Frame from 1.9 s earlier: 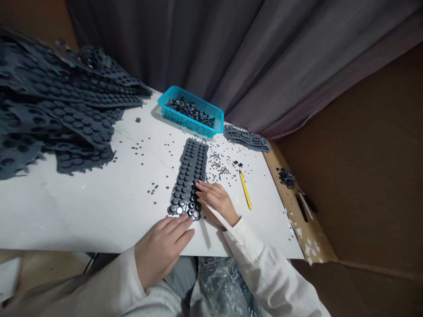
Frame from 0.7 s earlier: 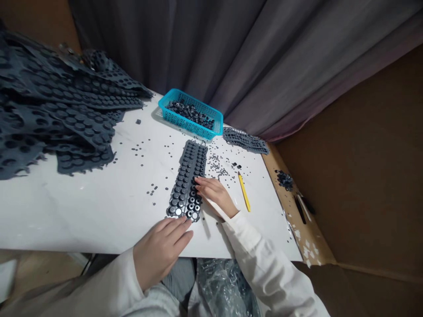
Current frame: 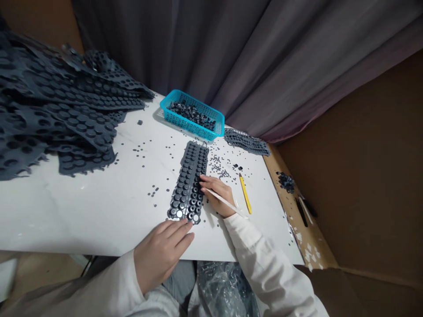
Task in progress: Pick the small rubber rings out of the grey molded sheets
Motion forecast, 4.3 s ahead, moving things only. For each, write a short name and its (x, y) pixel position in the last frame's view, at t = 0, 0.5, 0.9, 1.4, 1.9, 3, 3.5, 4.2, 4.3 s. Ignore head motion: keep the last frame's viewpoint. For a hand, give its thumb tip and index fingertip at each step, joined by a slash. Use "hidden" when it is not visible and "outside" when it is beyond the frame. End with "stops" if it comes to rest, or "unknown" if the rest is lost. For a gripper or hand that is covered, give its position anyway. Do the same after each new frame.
thin white pick tool: (225, 202) (222, 210) (227, 190) (225, 194) (224, 197) (224, 188) (227, 180) (221, 188) (223, 183)
left hand: (182, 248)/(194, 236) (182, 247)/(194, 236) (184, 249)/(195, 236) (181, 248)/(195, 236) (184, 250)/(194, 235) (168, 252)/(193, 234) stops
right hand: (203, 189)/(199, 187) (201, 191)/(196, 189) (211, 176)/(207, 174) (205, 183)/(202, 181) (203, 183)/(199, 181) (204, 177)/(200, 175) (211, 169)/(207, 166) (208, 167)/(204, 166) (211, 164)/(207, 161)

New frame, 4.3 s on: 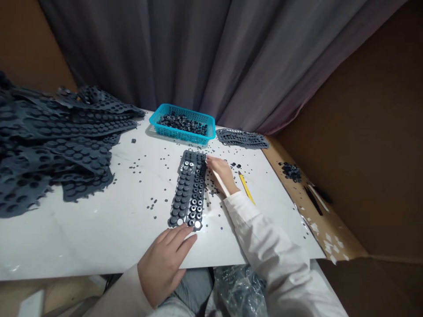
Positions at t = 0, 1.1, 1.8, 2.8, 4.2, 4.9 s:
thin white pick tool: (221, 184) (224, 171) (220, 183) (222, 176) (224, 157) (224, 159)
right hand: (206, 168)/(202, 166) (206, 167)/(203, 164) (202, 166)/(200, 166) (202, 167)/(199, 166) (211, 151)/(208, 149) (206, 156)/(204, 155)

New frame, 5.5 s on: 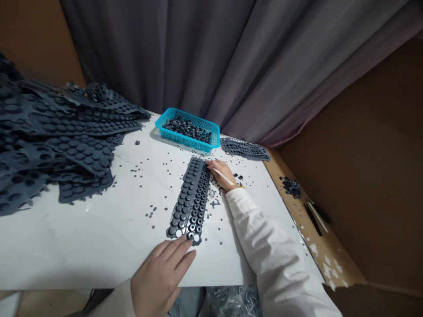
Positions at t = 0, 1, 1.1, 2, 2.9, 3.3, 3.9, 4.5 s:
thin white pick tool: (224, 177) (240, 172) (240, 173) (246, 172) (237, 177) (237, 178) (237, 173) (237, 173)
left hand: (168, 276)/(196, 253) (205, 164)/(207, 161) (205, 163)/(207, 160) (210, 163)/(212, 162) (210, 167)/(208, 168) stops
right hand: (208, 167)/(205, 165) (222, 161)/(221, 162) (221, 162)/(220, 163) (226, 163)/(225, 164) (215, 167)/(215, 167) stops

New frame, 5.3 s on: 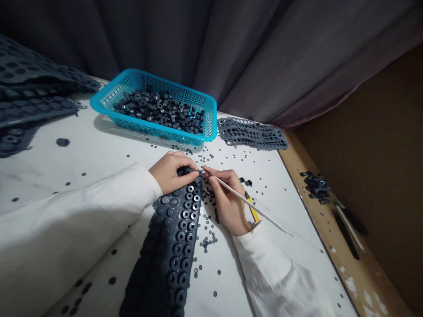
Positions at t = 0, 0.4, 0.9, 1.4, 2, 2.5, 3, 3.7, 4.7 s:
thin white pick tool: (247, 203) (249, 202) (254, 204) (250, 209) (250, 203) (250, 198) (251, 202) (255, 198) (246, 207)
left hand: (198, 172)/(197, 174) (197, 174)/(202, 167) (187, 172)/(201, 163) (193, 171)/(199, 166) (194, 169)/(199, 164) (194, 169)/(199, 163) (191, 170)/(195, 171) (192, 184)/(196, 180) (194, 182)/(194, 181)
right hand: (211, 179)/(212, 177) (213, 177)/(213, 176) (220, 174)/(221, 173) (214, 180)/(214, 179) (215, 178)/(215, 178) (213, 178)/(215, 180) (213, 182)/(213, 183) (218, 178)/(219, 179) (203, 190)/(203, 189)

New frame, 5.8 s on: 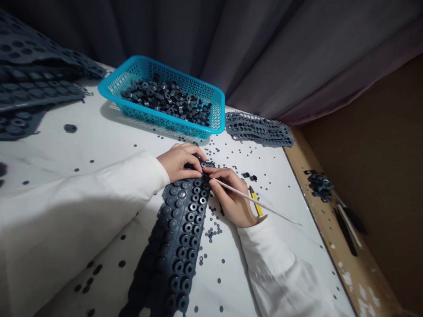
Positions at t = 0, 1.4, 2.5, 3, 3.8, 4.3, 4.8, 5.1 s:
thin white pick tool: (252, 200) (251, 209) (269, 191) (261, 204) (264, 221) stops
left hand: (201, 173)/(199, 174) (202, 173)/(198, 175) (197, 174)/(202, 173) (203, 184)/(205, 181) (190, 192)/(199, 188) (197, 194)/(204, 188) (203, 193)/(203, 191) (202, 193)/(203, 191)
right hand: (212, 181)/(211, 179) (212, 181)/(208, 182) (224, 178)/(225, 180) (218, 190)/(217, 190) (218, 199)/(217, 201) (217, 199)/(216, 199) stops

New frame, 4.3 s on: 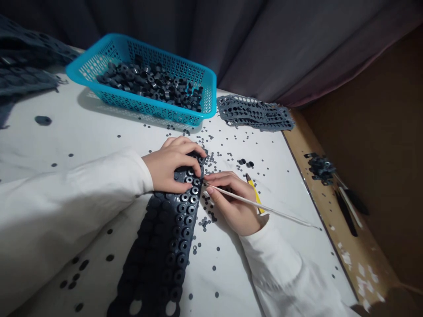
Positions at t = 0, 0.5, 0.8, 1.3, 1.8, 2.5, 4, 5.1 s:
thin white pick tool: (259, 206) (258, 205) (256, 206) (268, 216) (276, 236) (259, 227) (263, 228) (271, 269)
grey molded rubber sheet with rings: (167, 218) (167, 219) (167, 218) (166, 221) (168, 220) (168, 222) (178, 201) (176, 199)
left hand: (190, 183)/(197, 178) (196, 182)/(196, 181) (195, 183)/(196, 181) (193, 180)/(196, 178) (193, 177)/(195, 179) (192, 187)/(195, 185) (191, 165)/(193, 164) (191, 250)/(196, 245)
right hand: (209, 187)/(207, 188) (206, 189)/(205, 190) (207, 189)/(206, 190) (214, 193)/(215, 191) (216, 206)/(217, 204) (205, 204)/(205, 203) (210, 204)/(211, 201) (211, 280)/(209, 282)

